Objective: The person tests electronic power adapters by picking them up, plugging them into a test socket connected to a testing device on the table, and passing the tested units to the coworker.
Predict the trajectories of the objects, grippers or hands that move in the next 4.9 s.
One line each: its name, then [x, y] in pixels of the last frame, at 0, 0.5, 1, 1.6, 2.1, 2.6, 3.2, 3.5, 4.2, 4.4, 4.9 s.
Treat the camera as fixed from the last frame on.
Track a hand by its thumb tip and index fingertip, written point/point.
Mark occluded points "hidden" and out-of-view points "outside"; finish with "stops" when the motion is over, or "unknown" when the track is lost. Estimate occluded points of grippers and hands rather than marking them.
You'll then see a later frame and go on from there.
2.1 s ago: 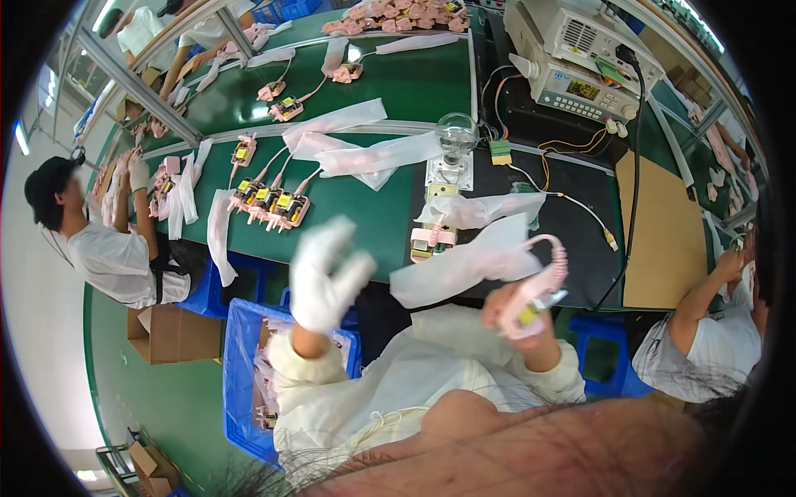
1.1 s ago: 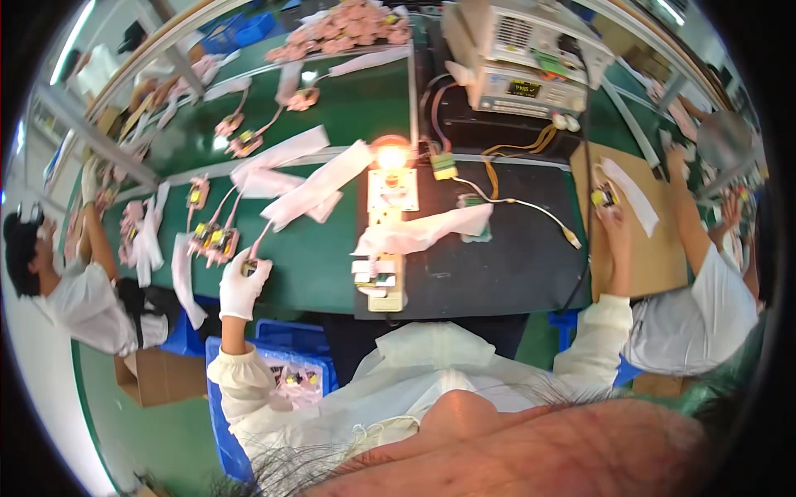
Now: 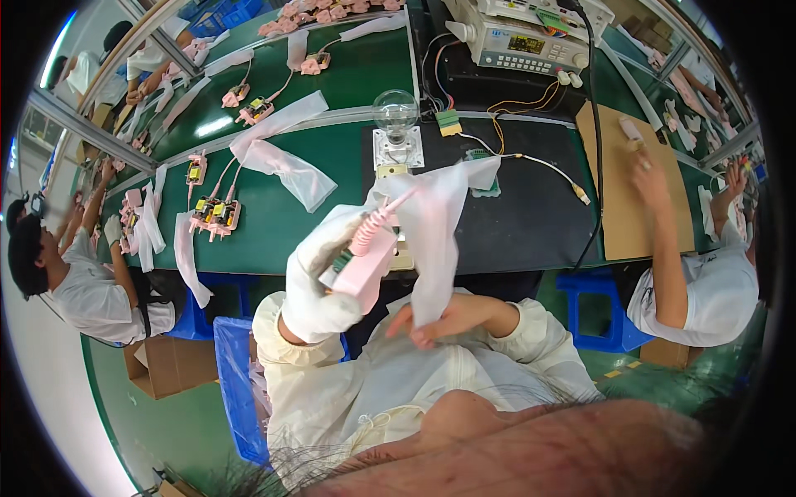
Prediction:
pink power adapter with sleeved cable: [385, 228] [385, 228] [385, 228] [385, 228] [385, 228] [385, 228] [385, 228] [385, 228] [386, 229] [387, 228] [362, 229]
pink power adapter with sleeved cable: [362, 267] [436, 251] [424, 247] [354, 158] [381, 174] stops
left hand: [362, 314]/[370, 213] [432, 277]/[421, 219] [398, 282]/[409, 261] [348, 179]/[354, 167] [369, 195]/[367, 175] [367, 193]/[365, 172] [372, 198]/[367, 181] [367, 198]/[365, 181] [374, 255]/[369, 235] [379, 247]/[373, 233] [341, 247]/[333, 217]
right hand: [419, 327]/[397, 330] [429, 303]/[424, 242] [420, 308]/[414, 218] [514, 121]/[501, 159] [513, 159]/[505, 162] [501, 181]/[498, 170] [503, 189]/[499, 174] [502, 180]/[500, 165] [498, 174]/[498, 164] stops

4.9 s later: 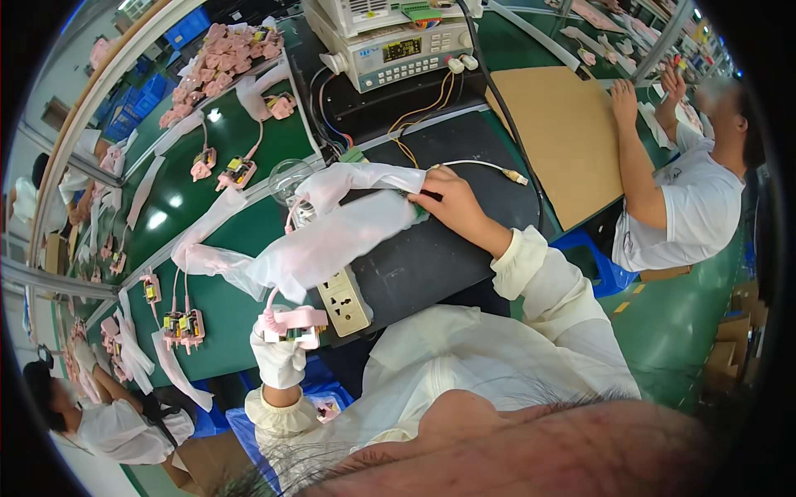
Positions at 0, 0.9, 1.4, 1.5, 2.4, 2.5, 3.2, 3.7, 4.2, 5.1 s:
pink power adapter with sleeved cable: [295, 326] [628, 214] [549, 105] [540, 116] [544, 136] [544, 136] hidden hidden hidden hidden
pink power adapter with sleeved cable: [236, 174] [236, 174] [225, 152] [217, 147] [316, 354] [342, 341] [377, 332] [332, 303] stops
left hand: [293, 335]/[277, 306] [242, 179]/[224, 160] [249, 148]/[240, 143] [231, 146]/[224, 140] [338, 379]/[306, 323] [369, 367]/[334, 316] [368, 351]/[367, 327] [340, 309]/[325, 295] [341, 318]/[324, 301] [317, 258]/[310, 240]
right hand: [419, 197]/[417, 187] [623, 231]/[629, 177] [548, 117]/[552, 105] [543, 129]/[546, 121] [406, 345]/[381, 342] [423, 323]/[390, 317] [397, 355]/[389, 331] [407, 251]/[385, 280] [436, 337]/[398, 336] [427, 196]/[424, 186]

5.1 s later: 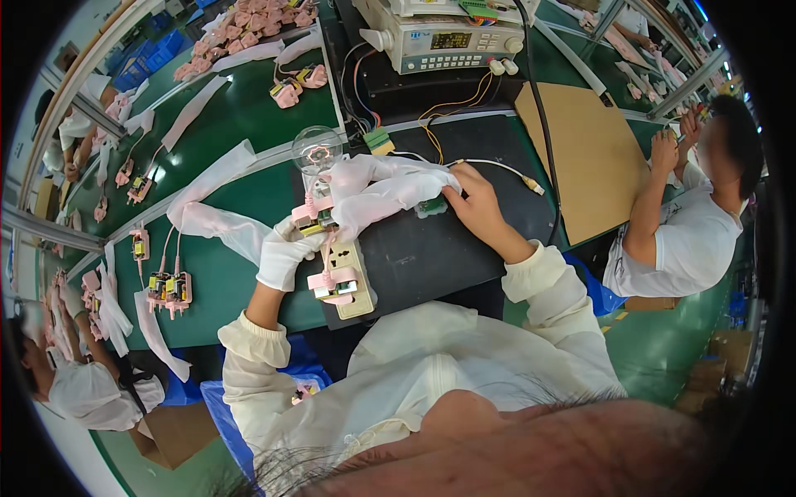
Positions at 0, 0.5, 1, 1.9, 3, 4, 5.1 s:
pink power adapter with sleeved cable: [313, 216] [286, 205] [187, 330] [687, 202] [557, 139] hidden hidden
pink power adapter with sleeved cable: [286, 93] [286, 93] [286, 93] [286, 93] [319, 106] outside [446, 349]
left hand: [322, 234]/[316, 215] [288, 226]/[284, 209] [211, 336]/[190, 307] [274, 137]/[254, 124] [332, 116]/[320, 94] [295, 410]/[286, 367] [408, 355]/[396, 313]
right hand: [446, 188]/[444, 176] [444, 187]/[436, 174] [446, 230]/[447, 220] [677, 229]/[682, 198] [568, 173]/[587, 159] [458, 403]/[405, 386] [428, 382]/[442, 299]

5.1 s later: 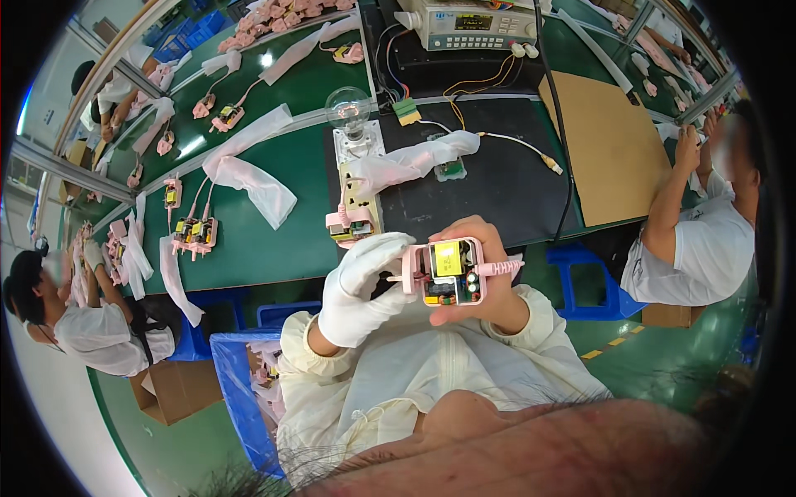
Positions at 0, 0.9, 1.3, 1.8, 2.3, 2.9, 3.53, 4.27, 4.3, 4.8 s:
pink power adapter with sleeved cable: [350, 226] [350, 226] [350, 226] [350, 226] [350, 226] [350, 226] [350, 226] [349, 226] [348, 225] [300, 248]
pink power adapter with sleeved cable: [445, 272] [420, 310] [400, 315] [362, 290] [307, 247] [335, 156] [341, 176] stops
left hand: [413, 296]/[404, 245] [388, 327]/[396, 291] [374, 335]/[388, 301] [356, 307]/[362, 267] [297, 269]/[301, 221] [328, 174]/[331, 161] [340, 193]/[336, 174] [364, 250]/[355, 229] [363, 249]/[355, 229] [301, 269]/[305, 239]
right hand: [428, 323]/[448, 237] [430, 350]/[402, 286] [446, 331]/[428, 281] [382, 333]/[353, 280] [374, 329]/[376, 338] [531, 135]/[503, 121] [480, 142]/[480, 137] [464, 148]/[462, 142] [463, 149]/[462, 144] [459, 156]/[460, 143]

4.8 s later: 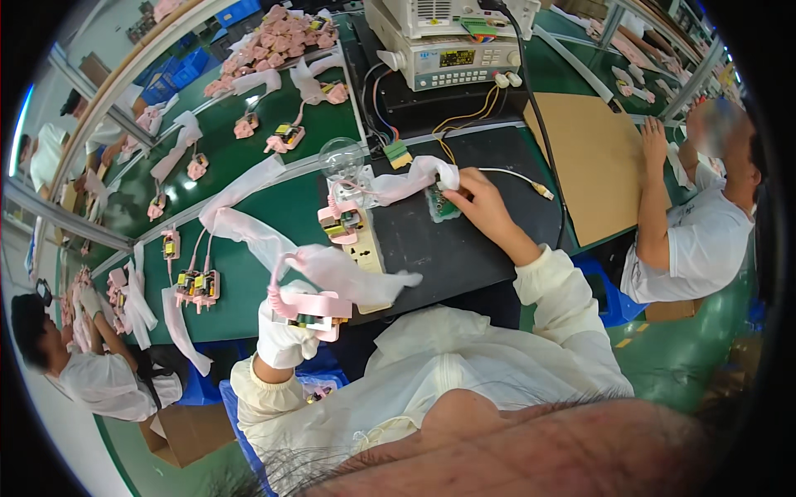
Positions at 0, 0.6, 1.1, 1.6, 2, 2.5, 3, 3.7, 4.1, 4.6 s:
pink power adapter with sleeved cable: [312, 314] [460, 288] [669, 139] [568, 144] [577, 149] [577, 149] hidden hidden hidden hidden
pink power adapter with sleeved cable: [285, 138] [285, 138] [307, 127] [240, 136] [208, 249] [402, 275] [392, 305] [353, 279] stops
left hand: [312, 326]/[311, 295] [421, 306]/[421, 272] [318, 134]/[300, 111] [246, 136]/[233, 119] [190, 295]/[176, 183] [409, 302]/[399, 232] [387, 320]/[389, 291] [361, 295]/[346, 276] [328, 282]/[327, 255] [348, 238]/[343, 219]
right hand: [452, 195]/[452, 182] [447, 331]/[460, 259] [658, 163]/[671, 140] [565, 152]/[572, 146] [517, 244]/[519, 200] [453, 288]/[418, 272] [411, 321]/[389, 289] [469, 301]/[464, 317] [468, 204]/[463, 195] [463, 191]/[459, 181]

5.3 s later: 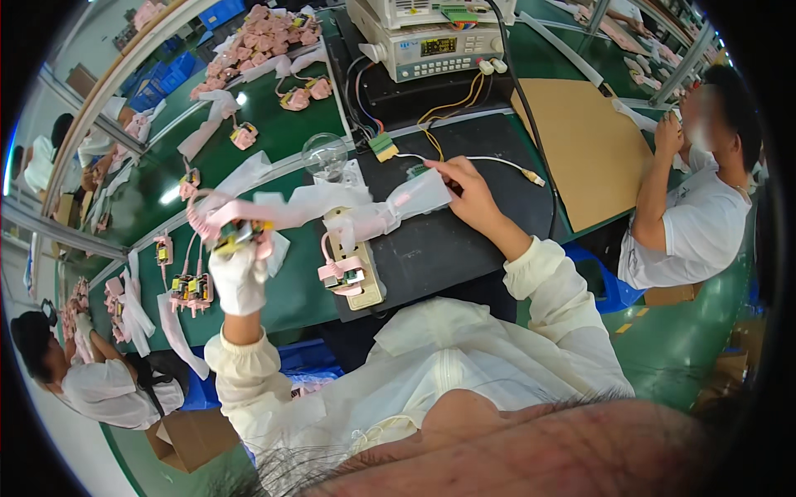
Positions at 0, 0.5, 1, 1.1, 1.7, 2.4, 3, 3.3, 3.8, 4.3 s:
pink power adapter with sleeved cable: [236, 230] [337, 345] [571, 277] [654, 236] [588, 112] [563, 137] [563, 137] hidden hidden hidden
pink power adapter with sleeved cable: [294, 98] [294, 98] [294, 98] [294, 98] [295, 104] [192, 66] hidden [400, 283] [326, 249] [314, 209]
left hand: [248, 244]/[236, 223] [334, 357]/[329, 325] [315, 193]/[311, 159] [274, 123]/[270, 108] [306, 113]/[296, 95] [183, 110]/[188, 73] [114, 279]/[182, 75] [386, 296]/[409, 249] [337, 258]/[331, 234] [326, 224]/[322, 211]
right hand: [443, 184]/[433, 168] [369, 378]/[342, 311] [589, 319]/[557, 286] [664, 279]/[656, 219] [596, 121]/[592, 122] [572, 181]/[575, 166] [407, 318]/[361, 315] [418, 315]/[387, 264] [369, 269]/[350, 223] [478, 172]/[449, 167]

